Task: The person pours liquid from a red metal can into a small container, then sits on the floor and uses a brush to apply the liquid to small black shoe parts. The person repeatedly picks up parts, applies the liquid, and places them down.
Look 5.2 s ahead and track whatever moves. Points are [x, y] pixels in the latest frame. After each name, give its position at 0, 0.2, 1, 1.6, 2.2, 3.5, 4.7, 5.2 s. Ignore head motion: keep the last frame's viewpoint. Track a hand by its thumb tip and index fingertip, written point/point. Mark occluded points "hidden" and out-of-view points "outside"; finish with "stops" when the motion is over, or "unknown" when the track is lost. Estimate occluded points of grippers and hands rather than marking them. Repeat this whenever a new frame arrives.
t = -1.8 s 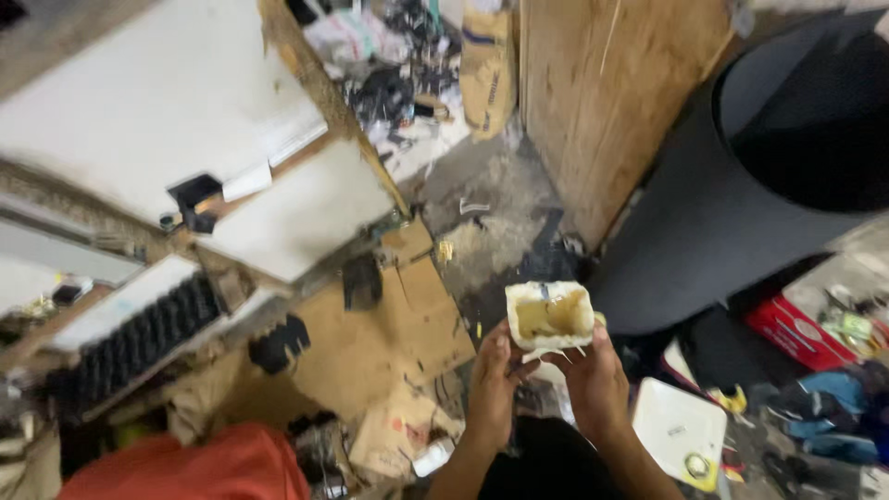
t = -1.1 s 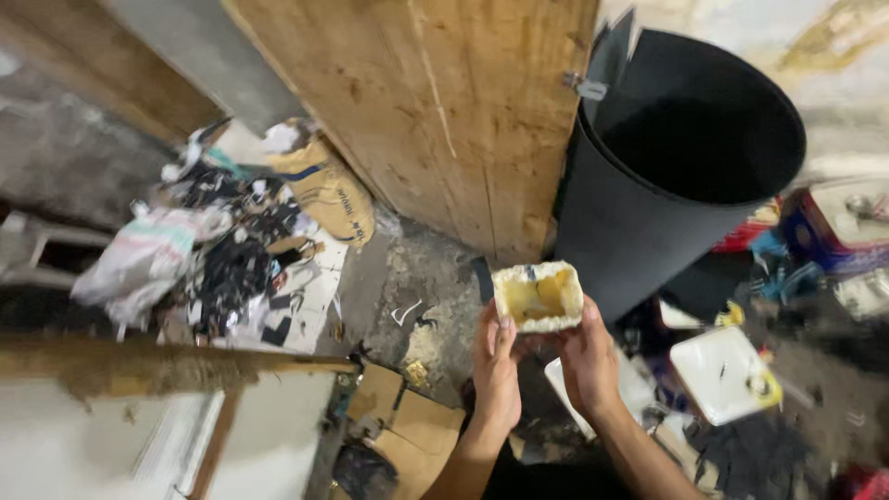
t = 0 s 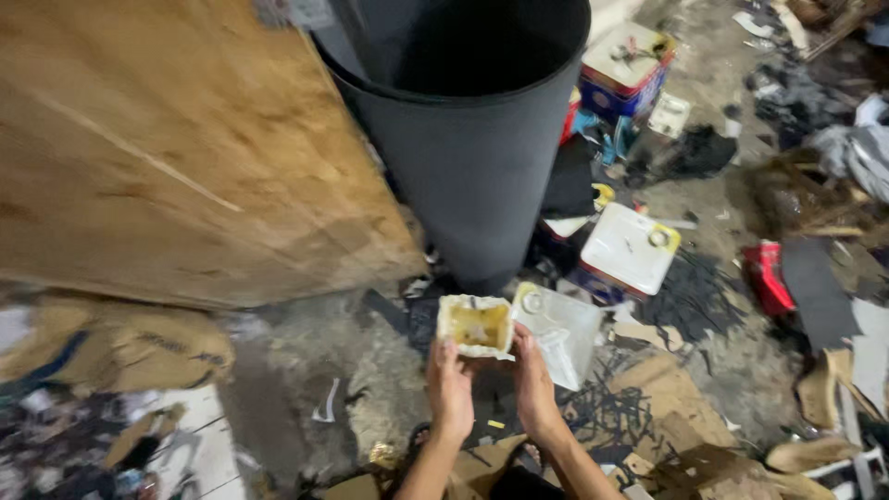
small glue-crusted plastic container: [475, 326] [481, 321] [493, 291] [513, 324] [461, 304] [476, 320] stops
large red metal can: [560, 337] [560, 337] [557, 345] [574, 346] [579, 339] [570, 354] [576, 351] [578, 350]
round metal can cap: [531, 300] [531, 300] [531, 300] [531, 300] [531, 300] [531, 300] [545, 325] [555, 320]
left hand: [449, 343]/[456, 323] [458, 331]/[465, 319] [479, 308]/[477, 296] [501, 342]/[495, 330] [451, 310]/[442, 303] [462, 318]/[459, 309] [530, 347]/[530, 329] [528, 346]/[524, 329]
right hand: [531, 342]/[510, 324] [537, 337]/[533, 324] [563, 342]/[570, 326] [609, 335]/[612, 319] [607, 330]/[615, 313] [585, 329]/[617, 314] [561, 319]/[571, 317] [577, 316]/[584, 320]

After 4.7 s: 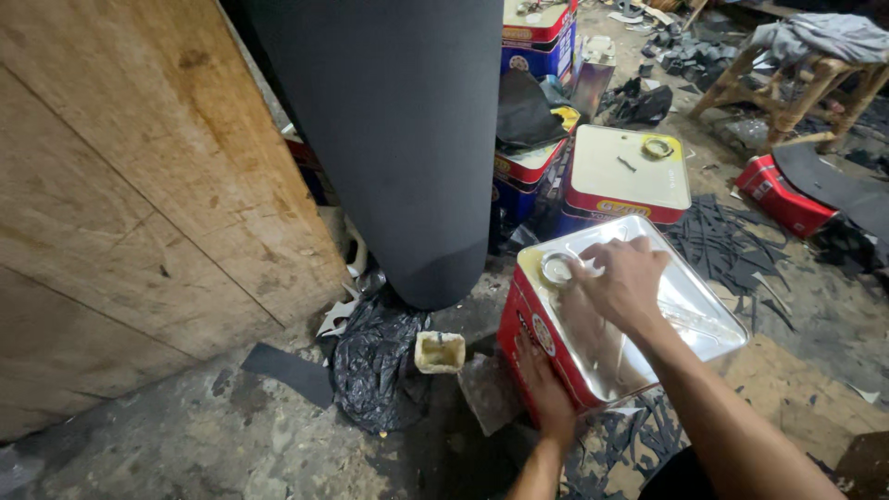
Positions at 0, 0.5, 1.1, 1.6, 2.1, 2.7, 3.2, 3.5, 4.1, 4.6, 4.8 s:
small glue-crusted plastic container: [440, 353] [440, 353] [440, 353] [440, 353] [440, 353] [433, 352] [453, 328] [435, 325] [412, 347] [408, 353] [407, 354]
large red metal can: [611, 322] [615, 319] [623, 318] [617, 319] [634, 318] [614, 313] [590, 313] [572, 318] [533, 332] [521, 335] [521, 336]
round metal can cap: [558, 268] [587, 211] [427, 316] stops
left hand: [537, 350]/[524, 329] [532, 349]/[515, 332] [523, 335]/[518, 319] [528, 334]/[517, 322] [554, 345]/[577, 323] [431, 340]/[399, 359] [441, 332]/[421, 329] [438, 328]/[414, 332] [397, 341]/[389, 360] [404, 349]/[396, 366] [400, 352]/[394, 367]
right hand: [574, 270]/[587, 264] [612, 219]/[627, 216] [742, 252]/[755, 251] [732, 292]/[718, 294] [727, 272]/[730, 257] [703, 256]/[692, 243] [654, 252]/[650, 234] [614, 249]/[600, 226] [517, 284]/[503, 252] [478, 298]/[474, 265] [468, 303]/[464, 268]

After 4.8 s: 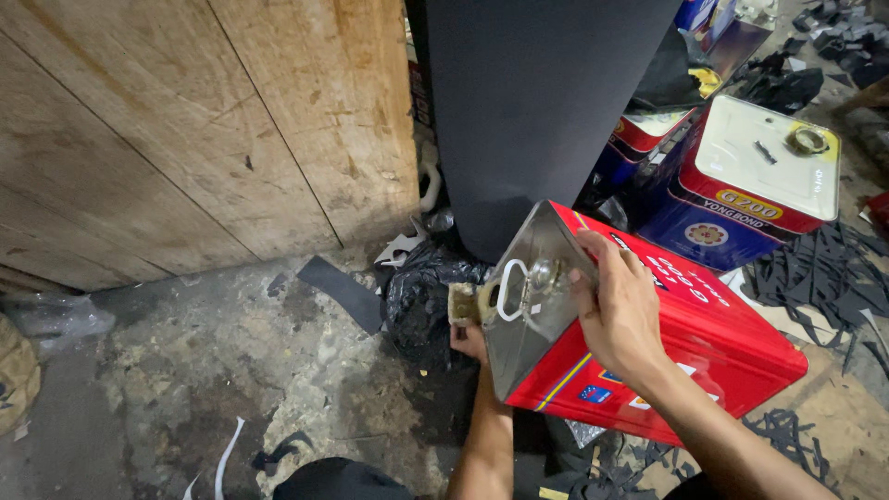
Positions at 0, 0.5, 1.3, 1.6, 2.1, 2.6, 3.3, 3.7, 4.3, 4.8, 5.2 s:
small glue-crusted plastic container: [465, 304] [460, 309] [459, 308] [459, 308] [459, 308] [459, 308] [460, 308] [467, 303] [517, 277] [571, 271] [609, 286]
large red metal can: [636, 328] [630, 326] [622, 323] [622, 322] [621, 322] [620, 322] [626, 325] [638, 324] [695, 316] [752, 326] [791, 350]
left hand: [460, 302]/[447, 313] [457, 309]/[445, 318] [455, 309]/[444, 317] [456, 311]/[442, 317] [456, 310]/[442, 319] [456, 312]/[444, 317] [460, 315]/[446, 319] [463, 304]/[442, 314] [520, 286]/[508, 277] [568, 286]/[542, 280] [600, 295]/[576, 285]
right hand: [579, 275]/[585, 235] [554, 281]/[560, 236] [545, 282]/[549, 237] [544, 282]/[546, 236] [543, 280]/[544, 239] [541, 284]/[541, 240] [548, 284]/[546, 238] [600, 277]/[596, 234] [810, 270]/[812, 233] outside outside

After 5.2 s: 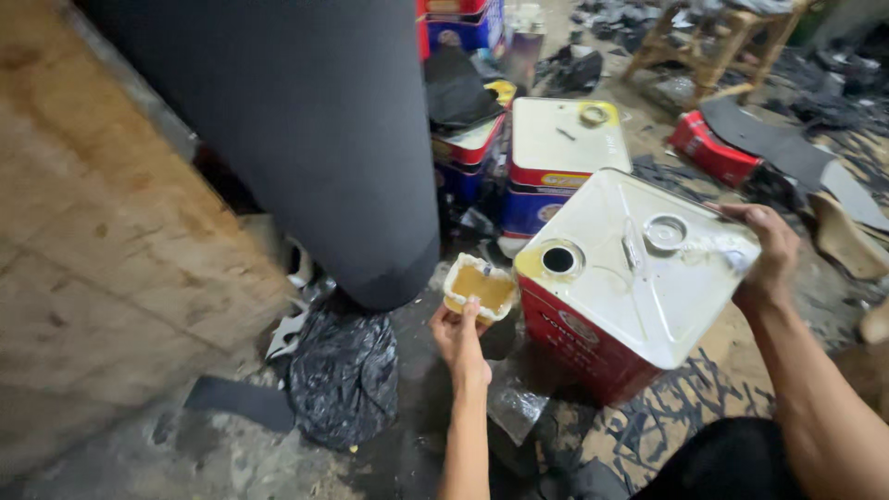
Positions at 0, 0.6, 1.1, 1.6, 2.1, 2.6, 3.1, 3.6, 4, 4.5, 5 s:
small glue-crusted plastic container: [481, 289] [541, 291] [553, 291] [548, 294] [554, 287] [522, 274] [497, 271] [541, 327] [549, 151] outside outside
large red metal can: [628, 287] [652, 293] stops
round metal can cap: [664, 233] [664, 233] [714, 255] [572, 248] [607, 247] [627, 239] [609, 262] stops
left hand: [475, 301]/[456, 299] [528, 304]/[501, 296] [539, 306]/[515, 299] [536, 307]/[511, 300] [542, 299]/[521, 295] [510, 290]/[491, 285] [487, 295]/[472, 285] [532, 344]/[519, 334] [531, 172]/[510, 183] outside outside
right hand: [756, 217]/[727, 209] [744, 235]/[747, 225] [723, 252]/[728, 245] [588, 250]/[578, 246] [620, 253]/[609, 250] [639, 249]/[627, 252] [627, 256]/[624, 231] [711, 320]/[715, 300] outside/[884, 370] outside outside

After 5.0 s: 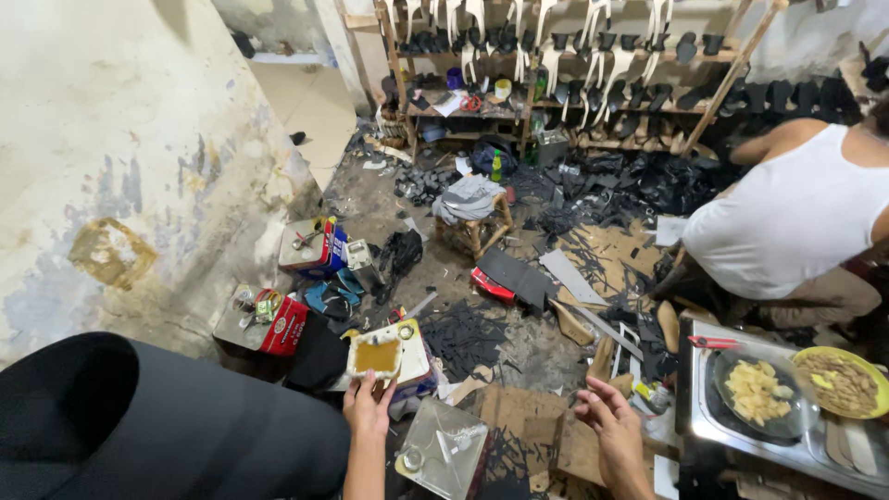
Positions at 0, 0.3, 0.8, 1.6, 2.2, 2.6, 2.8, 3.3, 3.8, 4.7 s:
small glue-crusted plastic container: [375, 357] [401, 317] [450, 220] [507, 145] [521, 71] [515, 67] [510, 76] [495, 92] [492, 106] [493, 106]
left hand: [371, 365]/[364, 359] [396, 326]/[388, 323] [443, 240]/[441, 238] [500, 171]/[492, 173] [517, 102]/[507, 104] [509, 98]/[505, 100] [503, 106]/[500, 108] [487, 121]/[486, 123] [483, 129]/[487, 129] [485, 112]/[492, 120]
right hand: [590, 392]/[588, 376] [599, 373]/[595, 359] [563, 248]/[559, 242] [532, 174]/[538, 174] [539, 90]/[542, 95] [532, 85]/[529, 88] [527, 91]/[521, 95] [509, 101]/[503, 106] [505, 115]/[500, 119] [512, 115]/[509, 119]

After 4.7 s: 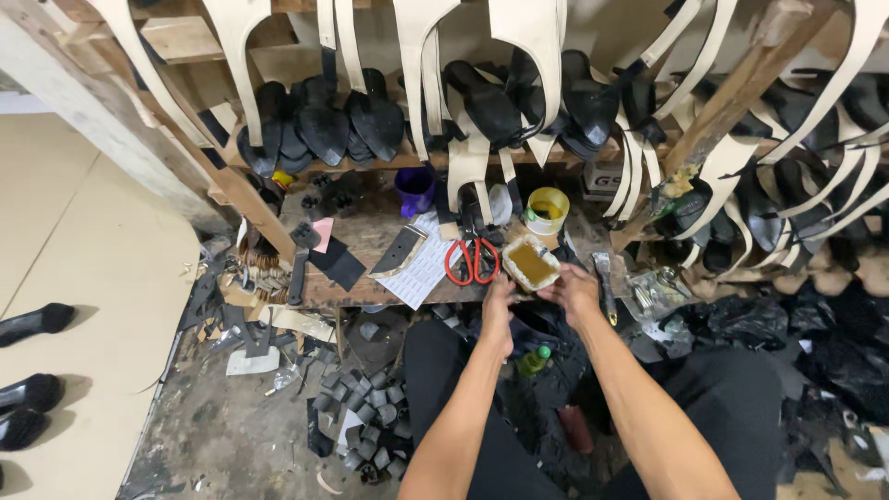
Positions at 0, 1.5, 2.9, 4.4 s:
glue brush with yellowish handle: [606, 285] [644, 277] [681, 357] [578, 261]
left hand: [502, 267]/[507, 265] [361, 444]/[361, 430] [382, 326]/[370, 315] [458, 392]/[455, 377]
right hand: [560, 256]/[547, 259] [664, 282]/[652, 274] [694, 349]/[687, 350] [555, 272]/[554, 261]

